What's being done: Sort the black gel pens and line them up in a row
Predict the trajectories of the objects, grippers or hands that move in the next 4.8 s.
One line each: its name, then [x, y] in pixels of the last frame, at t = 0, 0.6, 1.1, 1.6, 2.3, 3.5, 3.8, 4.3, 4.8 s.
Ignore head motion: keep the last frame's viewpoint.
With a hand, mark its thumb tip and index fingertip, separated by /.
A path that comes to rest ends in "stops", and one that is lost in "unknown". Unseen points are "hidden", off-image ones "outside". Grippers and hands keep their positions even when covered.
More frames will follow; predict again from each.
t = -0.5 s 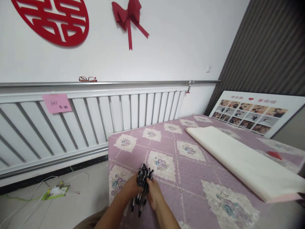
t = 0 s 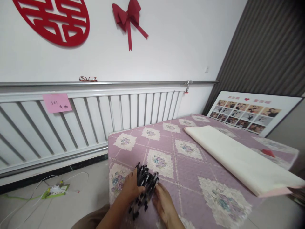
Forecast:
bunch of black gel pens: [144, 189] [148, 174] [145, 178] [145, 178] [144, 180] [144, 179] [141, 178] [141, 178] [143, 180]
left hand: [142, 188]/[137, 168] [146, 179]/[145, 166] [139, 178]/[140, 166] [140, 205]/[136, 175] [131, 192]/[136, 177] [139, 193]/[139, 166] [130, 172]/[127, 164] [135, 170]/[134, 164] [145, 173]/[146, 166]
right hand: [154, 182]/[152, 179] [149, 180]/[147, 178] [154, 190]/[153, 187] [155, 167]/[157, 161] [141, 155]/[141, 151] [153, 168]/[153, 162] [157, 181]/[158, 174] [153, 170]/[154, 165] [154, 208]/[151, 188]

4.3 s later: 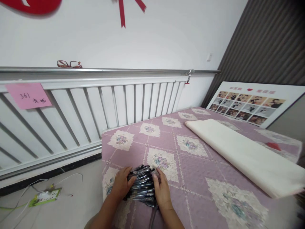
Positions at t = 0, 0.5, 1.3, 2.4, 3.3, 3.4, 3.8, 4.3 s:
black gel pen: [152, 218] [152, 218] hidden [171, 176] [167, 177] [163, 186] [156, 194] hidden
left hand: [133, 176]/[132, 167] [146, 179]/[147, 169] [135, 190]/[135, 173] [125, 187]/[118, 175] [133, 192]/[129, 177] [135, 200]/[131, 179] [131, 206]/[128, 180] [133, 206]/[131, 182]
right hand: [155, 175]/[156, 168] [157, 221]/[154, 196] [154, 207]/[149, 200] [162, 179]/[158, 177] [162, 180]/[159, 176] [162, 187]/[159, 181] [160, 189]/[155, 182] [156, 191]/[153, 177]

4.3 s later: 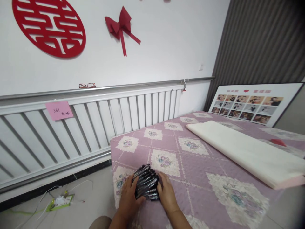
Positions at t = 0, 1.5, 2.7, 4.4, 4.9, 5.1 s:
left hand: [140, 197]/[137, 177] [144, 201]/[140, 179] [145, 194]/[138, 175] [142, 194]/[138, 175] [143, 199]/[143, 180] [144, 199]/[144, 179]
right hand: [159, 183]/[156, 172] [147, 171]/[149, 163] [138, 166]/[139, 166] [165, 180]/[162, 173] stops

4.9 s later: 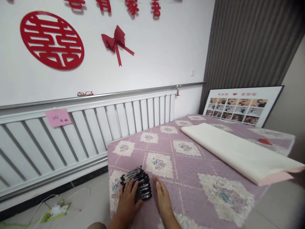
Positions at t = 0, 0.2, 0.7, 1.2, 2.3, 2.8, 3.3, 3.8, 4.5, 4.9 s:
left hand: [137, 202]/[137, 183] [138, 202]/[138, 182] [139, 202]/[143, 190] [138, 201]/[143, 191] [133, 200]/[126, 185] [134, 201]/[130, 187] [128, 187]/[120, 174] [147, 177]/[144, 158] [155, 224]/[160, 216] [138, 205]/[143, 200]
right hand: [157, 182]/[154, 177] [157, 182]/[154, 177] [158, 182]/[154, 179] [157, 182]/[153, 180] [146, 187]/[147, 177] [146, 187]/[147, 178] [156, 178]/[160, 168] [162, 170]/[159, 153] [161, 205]/[160, 194] [161, 206]/[160, 195]

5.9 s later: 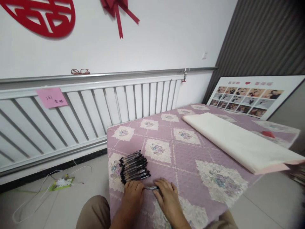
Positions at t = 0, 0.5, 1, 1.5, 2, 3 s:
black gel pen: [147, 188] [150, 188] [155, 184] [154, 187] [155, 188] [153, 190]
left hand: [142, 188]/[144, 189] [141, 188]/[145, 187] [139, 186]/[142, 179] [145, 190]/[149, 185] [152, 190]/[155, 190] [149, 191]/[152, 193]
right hand: [155, 190]/[153, 183] [159, 187]/[158, 189] [168, 184]/[166, 188] [168, 184]/[166, 189] [164, 186]/[162, 187] [160, 187]/[159, 190]

